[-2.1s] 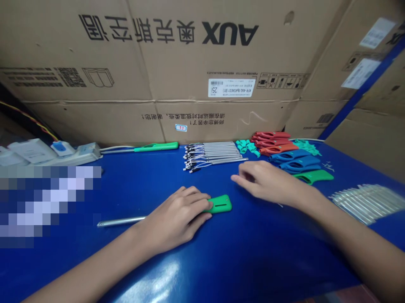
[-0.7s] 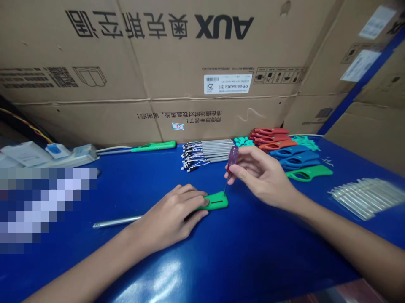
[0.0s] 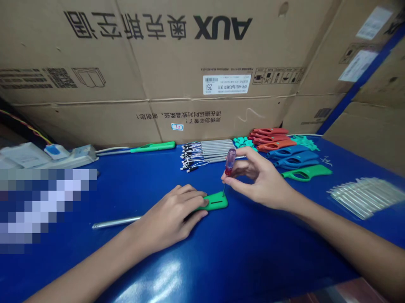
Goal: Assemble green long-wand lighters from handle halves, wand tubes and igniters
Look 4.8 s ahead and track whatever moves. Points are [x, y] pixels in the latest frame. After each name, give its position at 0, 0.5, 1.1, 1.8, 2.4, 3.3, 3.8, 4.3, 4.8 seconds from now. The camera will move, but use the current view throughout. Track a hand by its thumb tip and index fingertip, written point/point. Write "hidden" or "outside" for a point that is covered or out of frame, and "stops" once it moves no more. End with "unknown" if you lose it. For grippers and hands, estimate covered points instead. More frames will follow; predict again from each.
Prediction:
small purple and red screwdriver: [228, 169] [229, 172] [229, 174] [223, 175] [227, 173] [226, 178] [231, 172] [227, 172] [234, 177]
right hand: [224, 181]/[228, 164] [220, 183]/[224, 174] [213, 189]/[227, 184] [222, 188]/[221, 188] [221, 188]/[219, 186] [215, 194]/[226, 191] [219, 193]/[223, 190] [221, 190]/[220, 193] [215, 188]/[230, 194]

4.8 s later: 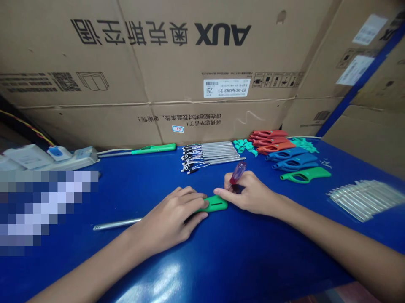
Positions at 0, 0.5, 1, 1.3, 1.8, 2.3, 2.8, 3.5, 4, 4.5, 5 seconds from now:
small purple and red screwdriver: [234, 179] [230, 175] [224, 176] [236, 178] [224, 173] [226, 174] [240, 183] [236, 179] [229, 172] [227, 177] [231, 175]
right hand: [215, 190]/[231, 196] [216, 195]/[223, 193] [223, 192]/[222, 194] [222, 190]/[231, 195] [215, 189]/[230, 197] [222, 192]/[221, 196] [221, 192]/[234, 196] [212, 197]/[224, 190] [223, 190]/[222, 193] [220, 193]/[225, 193] [211, 186]/[238, 193]

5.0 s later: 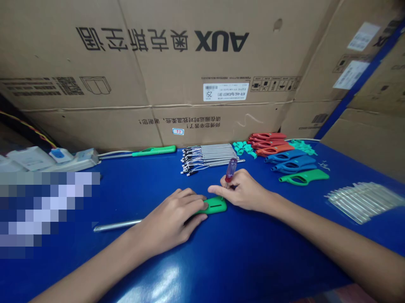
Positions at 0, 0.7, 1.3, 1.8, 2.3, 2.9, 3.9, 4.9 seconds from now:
small purple and red screwdriver: [229, 177] [227, 175] [227, 180] [226, 175] [226, 174] [230, 177] [235, 172] [239, 196]
left hand: [206, 216]/[208, 215] [207, 216]/[208, 215] [206, 216]/[208, 213] [207, 216]/[209, 214] [207, 216]/[209, 215] [207, 216]/[209, 214] [207, 217]/[208, 216] [190, 203]/[209, 202]
right hand: [210, 188]/[236, 194] [221, 194]/[218, 198] [219, 198]/[223, 196] [209, 189]/[233, 196] [216, 196]/[222, 199] [225, 193]/[222, 196] [216, 181]/[239, 192] [231, 182]/[222, 181]

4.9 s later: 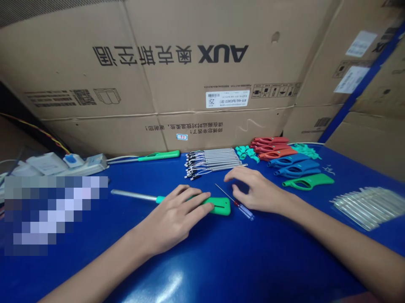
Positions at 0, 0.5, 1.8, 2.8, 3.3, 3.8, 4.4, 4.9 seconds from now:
green long-wand lighter: [210, 205] [198, 203] [240, 149] [242, 148] [236, 150] [202, 189] [155, 154] [158, 156]
left hand: [194, 207]/[213, 206] [204, 216]/[216, 213] [196, 196]/[206, 189] [198, 198]/[206, 193] [198, 198]/[206, 193] [188, 190]/[193, 189] [153, 155]/[149, 153] [156, 155]/[150, 154]
right hand: [234, 186]/[225, 186] [212, 222]/[197, 194] [238, 167]/[236, 156] [237, 166]/[237, 155] [232, 169]/[228, 154] [214, 202]/[205, 182] [228, 194]/[218, 181] [228, 194]/[223, 189]

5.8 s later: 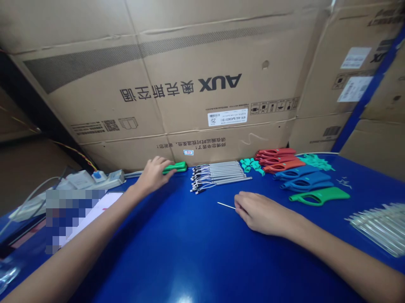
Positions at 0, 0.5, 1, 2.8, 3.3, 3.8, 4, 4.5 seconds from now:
small purple and red screwdriver: [233, 208] [267, 209] [301, 210] hidden hidden hidden [222, 195] [249, 193]
green handle half: [321, 196] [321, 196] [300, 203] hidden hidden [223, 215] [218, 214] [233, 212]
green handle half: hidden hidden hidden hidden hidden [221, 221] [229, 225] [228, 226]
left hand: [175, 170]/[174, 167] [227, 187]/[225, 186] [215, 209]/[214, 210] unknown
right hand: [239, 207]/[241, 214] [287, 149]/[292, 151] [309, 209]/[309, 217] unknown

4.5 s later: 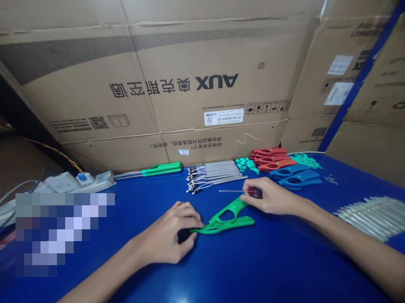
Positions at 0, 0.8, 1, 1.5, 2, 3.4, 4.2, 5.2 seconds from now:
small purple and red screwdriver: [247, 192] [246, 190] [249, 189] [242, 197] [242, 207] [239, 211] [241, 195] [255, 195]
green handle half: [230, 211] [226, 209] [224, 210] [221, 212] [221, 213] [219, 214] [219, 214] [222, 211]
left hand: [195, 236]/[208, 231] [196, 234]/[207, 223] [197, 234]/[205, 223] [195, 228]/[194, 227] [196, 227]/[193, 231] [196, 225]/[196, 232] [194, 224]/[194, 231] [199, 224]/[199, 231]
right hand: [243, 198]/[250, 199] [244, 200]/[245, 199] [241, 195]/[250, 198] [236, 204]/[246, 203] [242, 216]/[249, 212] [239, 218]/[248, 217] [232, 205]/[246, 205] [277, 162]/[271, 163]

